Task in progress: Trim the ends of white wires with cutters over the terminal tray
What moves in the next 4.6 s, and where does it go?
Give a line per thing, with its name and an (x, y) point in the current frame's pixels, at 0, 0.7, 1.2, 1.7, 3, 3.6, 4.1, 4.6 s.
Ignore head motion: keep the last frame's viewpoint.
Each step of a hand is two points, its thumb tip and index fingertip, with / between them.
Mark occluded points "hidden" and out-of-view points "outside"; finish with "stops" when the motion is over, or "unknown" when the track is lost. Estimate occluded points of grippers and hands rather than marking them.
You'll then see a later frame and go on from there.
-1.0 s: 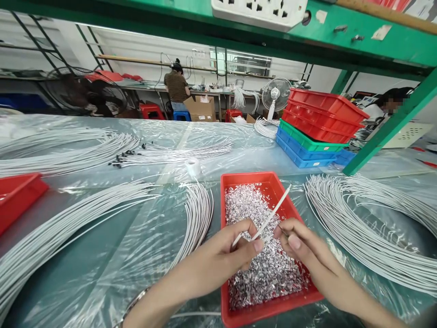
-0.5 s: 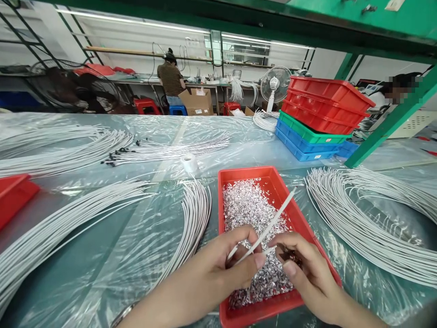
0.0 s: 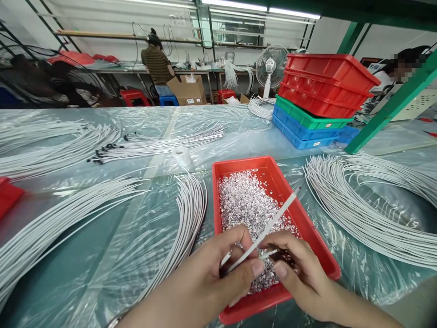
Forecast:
white wires: (255, 245) (259, 249) (263, 253) (267, 255) (263, 247) (270, 256) (272, 258) (274, 264)
dark metal cutters: (283, 257) (282, 256) (284, 264) (288, 261) (300, 247) (305, 251) (306, 252) (306, 249)
right hand: (272, 266)/(261, 245) (275, 265)/(265, 248) (275, 283)/(269, 254) (275, 276)/(267, 250) (277, 258)/(276, 243) (277, 264)/(286, 267) (278, 269)/(287, 270) (282, 276)/(289, 270)

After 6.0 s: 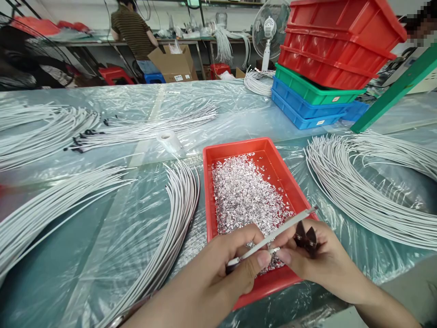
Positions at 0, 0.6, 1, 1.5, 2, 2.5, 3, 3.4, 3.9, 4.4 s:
white wires: (262, 243) (261, 238) (257, 229) (254, 226) (259, 234) (257, 240) (265, 243) (266, 238) (279, 239) (285, 246)
dark metal cutters: (306, 240) (305, 236) (301, 231) (299, 232) (304, 237) (304, 242) (311, 219) (332, 218) (338, 231) (330, 233)
left hand: (274, 250)/(267, 266) (274, 251)/(261, 267) (270, 244)/(264, 265) (269, 235)/(263, 271) (267, 253)/(261, 275) (264, 263)/(261, 285) (277, 251)/(269, 281) (277, 246)/(271, 269) (284, 251)/(279, 264) (287, 246)/(295, 270)
right hand: (274, 252)/(275, 254) (273, 247)/(280, 252) (273, 243)/(281, 252) (274, 244)/(277, 247) (276, 247)/(280, 252) (276, 251)/(278, 260) (280, 216)/(301, 234) (300, 222)/(297, 216) (294, 231)/(299, 234) (293, 241)/(304, 250)

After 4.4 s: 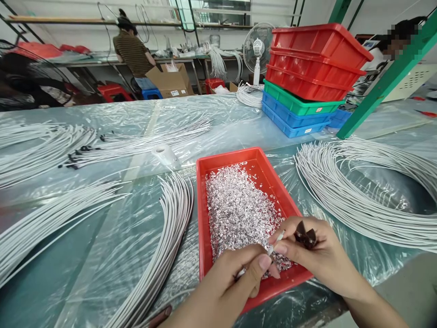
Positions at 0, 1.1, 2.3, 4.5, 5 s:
white wires: (268, 251) (268, 249) (266, 250) (256, 246) (269, 251)
dark metal cutters: (305, 237) (307, 250) (289, 244) hidden (320, 243)
left hand: (270, 252)/(281, 275) (274, 256)/(274, 281) (271, 255)/(282, 249) unknown
right hand: (274, 246)/(281, 254) (274, 268)/(265, 241) (283, 252)/(265, 234) (268, 242)/(261, 273) (284, 247)/(287, 249)

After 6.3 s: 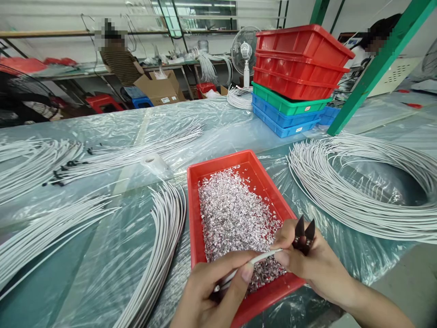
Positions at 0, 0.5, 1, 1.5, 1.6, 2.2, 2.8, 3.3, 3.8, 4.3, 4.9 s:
white wires: (258, 258) (258, 263) (254, 268) (255, 274) (255, 275) (259, 298) (257, 317) (257, 311) (260, 311) (260, 303) (255, 253)
dark metal cutters: (304, 237) (301, 242) (302, 249) (308, 257) (309, 258) (309, 269) (320, 303) (317, 297) (316, 292) (303, 263) (295, 229)
left hand: (250, 268)/(264, 262) (250, 259)/(265, 291) (246, 261)/(245, 315) (250, 264)/(246, 316) (250, 267)/(244, 317) (255, 290)/outside (258, 302)/outside (260, 299)/outside (262, 305)/outside (261, 298)/outside (248, 262)/(249, 272)
right hand: (274, 255)/(279, 257) (268, 264)/(280, 267) (268, 266)/(264, 260) (270, 274)/(269, 276) (271, 274)/(270, 278) (271, 298)/(273, 303) (273, 322)/outside (272, 316)/outside (274, 312)/outside (269, 279)/(267, 289) (270, 231)/(272, 244)

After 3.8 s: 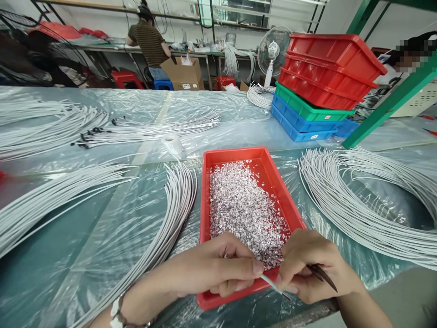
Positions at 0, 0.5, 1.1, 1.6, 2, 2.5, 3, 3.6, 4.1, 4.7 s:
white wires: (268, 281) (268, 275) (266, 235) (263, 234) (257, 229) (257, 221) (254, 229) (253, 223) (252, 225) (250, 229)
dark metal cutters: (321, 274) (312, 248) (306, 221) (315, 227) (309, 216) (315, 225) (293, 233) (305, 232) (276, 240) (282, 253)
left hand: (271, 275)/(235, 290) (270, 270)/(236, 294) (261, 240)/(257, 250) (256, 242)/(256, 251) (252, 225)/(262, 230) (252, 231)/(260, 216) (260, 233)/(276, 233) (239, 229)/(240, 236) (245, 233)/(241, 231) (249, 242)/(249, 255)
right hand: (278, 285)/(280, 299) (278, 258)/(276, 264) (282, 219)/(282, 231) (281, 226)/(281, 228) (279, 221)/(283, 223) (283, 219)/(280, 216) (267, 231)/(260, 229) (276, 227)/(270, 233) (250, 238)/(247, 239) (257, 250)/(250, 242)

